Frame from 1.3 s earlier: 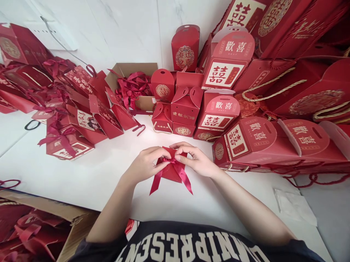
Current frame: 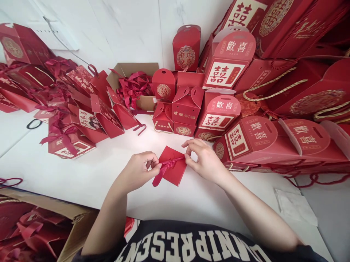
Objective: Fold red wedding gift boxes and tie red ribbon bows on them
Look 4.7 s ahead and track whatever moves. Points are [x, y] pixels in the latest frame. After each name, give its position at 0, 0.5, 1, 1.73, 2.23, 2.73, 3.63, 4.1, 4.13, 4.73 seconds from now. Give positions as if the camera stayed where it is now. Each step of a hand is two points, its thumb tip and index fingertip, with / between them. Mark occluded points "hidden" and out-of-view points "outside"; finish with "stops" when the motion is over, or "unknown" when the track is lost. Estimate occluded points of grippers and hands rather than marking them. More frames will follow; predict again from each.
small red gift box with gold lettering: [172, 165] [170, 166] [169, 159] [165, 170] [165, 170] [165, 170] [169, 171] [170, 172] [170, 172] [175, 167]
red satin ribbon: [170, 163] [168, 163] [168, 156] [166, 166] [166, 166] [166, 166] [169, 167] [166, 169] [166, 169] [175, 160]
red gift box with cartoon couple: [90, 124] [90, 124] [90, 124] [87, 123] [74, 123] [49, 124] stops
left hand: [159, 165]/[154, 170] [153, 166]/[147, 170] [151, 152]/[147, 160] [91, 123]/[80, 127] unknown
right hand: [187, 156]/[189, 159] [185, 154]/[183, 155] [168, 177]/[165, 177] [221, 179]/[213, 173] [207, 169]/[202, 168] [194, 161]/[190, 159] [183, 166]/[187, 170] [184, 165]/[191, 169] [184, 165]/[191, 169] [189, 157]/[194, 163]

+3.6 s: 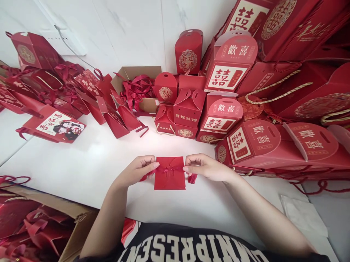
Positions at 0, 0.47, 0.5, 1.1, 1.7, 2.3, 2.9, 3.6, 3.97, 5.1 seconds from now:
small red gift box with gold lettering: [170, 173] [171, 174] [171, 174] [176, 170] [178, 170] stops
red satin ribbon: [170, 170] [167, 171] [167, 172] [176, 162] [176, 163] [173, 166] [175, 163] [175, 164] [174, 164] [177, 162]
left hand: [159, 164]/[150, 173] [149, 182]/[147, 186] [148, 183]/[147, 186] [173, 164]/[173, 169] [179, 167]/[179, 163] [178, 162]/[178, 163] [175, 160]/[170, 160] [176, 159]/[170, 159] [176, 160]/[170, 159] [173, 163]/[175, 165]
right hand: [184, 169]/[188, 173] [185, 167]/[192, 172] [184, 167]/[192, 172] [190, 160]/[195, 166] [184, 165]/[177, 163] [181, 163]/[177, 153] [181, 157]/[180, 161] [179, 160]/[180, 161] [183, 164]/[179, 168] [183, 158]/[180, 160]

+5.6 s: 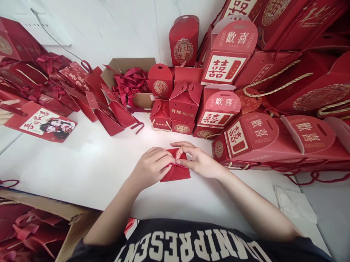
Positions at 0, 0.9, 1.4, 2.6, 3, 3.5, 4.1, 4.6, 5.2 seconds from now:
left hand: [169, 162]/[173, 165] [167, 160]/[163, 161] [168, 160]/[165, 166] [161, 167]/[166, 167] [158, 167]/[167, 163] [165, 158]/[163, 163] [166, 151]/[159, 162] [166, 154]/[157, 162] [171, 157]/[159, 163]
right hand: [178, 162]/[177, 162] [176, 162]/[178, 164] [177, 160]/[180, 164] [186, 161]/[185, 162] [182, 160]/[185, 167] [181, 159]/[186, 165] [180, 153]/[189, 161] [184, 151]/[182, 154] [195, 169]/[197, 166]

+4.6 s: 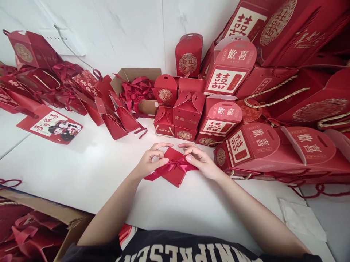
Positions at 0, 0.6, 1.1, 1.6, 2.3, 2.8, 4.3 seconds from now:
small red gift box with gold lettering: [175, 167] [174, 169] [170, 172] [172, 170] [172, 168] [171, 168] [167, 175]
red satin ribbon: [174, 164] [176, 164] [173, 166] [174, 167] [174, 168] [173, 167] [168, 173]
left hand: [169, 159]/[160, 167] [174, 162]/[162, 168] [168, 155]/[170, 164] [173, 164]/[169, 164] [175, 171]/[161, 170] [173, 174]/[157, 169] [164, 159]/[154, 170]
right hand: [187, 156]/[185, 159] [198, 175]/[200, 172] [174, 202]/[179, 189] [177, 187]/[171, 189] [180, 163]/[184, 167] [181, 163]/[185, 171] [191, 170]/[187, 190]

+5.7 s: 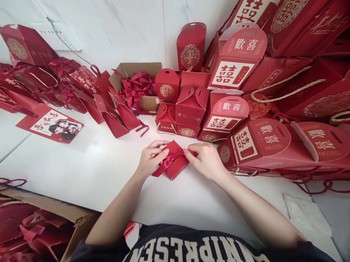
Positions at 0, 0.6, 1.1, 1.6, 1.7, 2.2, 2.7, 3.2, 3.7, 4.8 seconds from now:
small red gift box with gold lettering: [173, 160] [174, 161] [171, 160] [172, 159] [172, 158] [173, 160] [173, 162] [174, 162] [174, 162] [170, 170]
red satin ribbon: [168, 160] [172, 159] [176, 157] [175, 157] [175, 156] [171, 159] [172, 161] [174, 162] [174, 162] [169, 167]
left hand: [169, 150]/[162, 165] [165, 148]/[160, 164] [173, 156]/[164, 163] [174, 157]/[163, 163] [174, 157]/[164, 162] [175, 160]/[169, 161] [176, 167]/[167, 166] [176, 167]/[174, 162] [176, 168]/[169, 166] [167, 151]/[163, 163]
right hand: [185, 151]/[194, 161] [189, 170]/[192, 184] [158, 189]/[161, 177] [163, 180]/[162, 171] [165, 175]/[162, 170] [171, 191]/[169, 183] [186, 155]/[184, 149] [188, 154]/[188, 163] [188, 153]/[186, 165] [182, 162]/[178, 155]

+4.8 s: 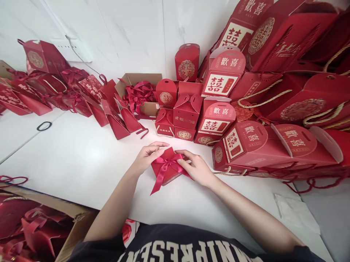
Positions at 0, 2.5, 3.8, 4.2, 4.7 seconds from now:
small red gift box with gold lettering: [167, 167] [69, 123] stops
red satin ribbon: [166, 164] [57, 119] stops
red gift box with floral print: [115, 122] [145, 141] [177, 162] [176, 154] [177, 150]
left hand: [165, 149]/[161, 161] [125, 143]/[128, 135] [169, 168]/[168, 163] [170, 164]/[171, 157] [168, 161]/[169, 151]
right hand: [178, 160]/[175, 154] [184, 163]/[181, 144] [197, 173]/[196, 179] [197, 165]/[192, 167] [197, 158]/[187, 150]

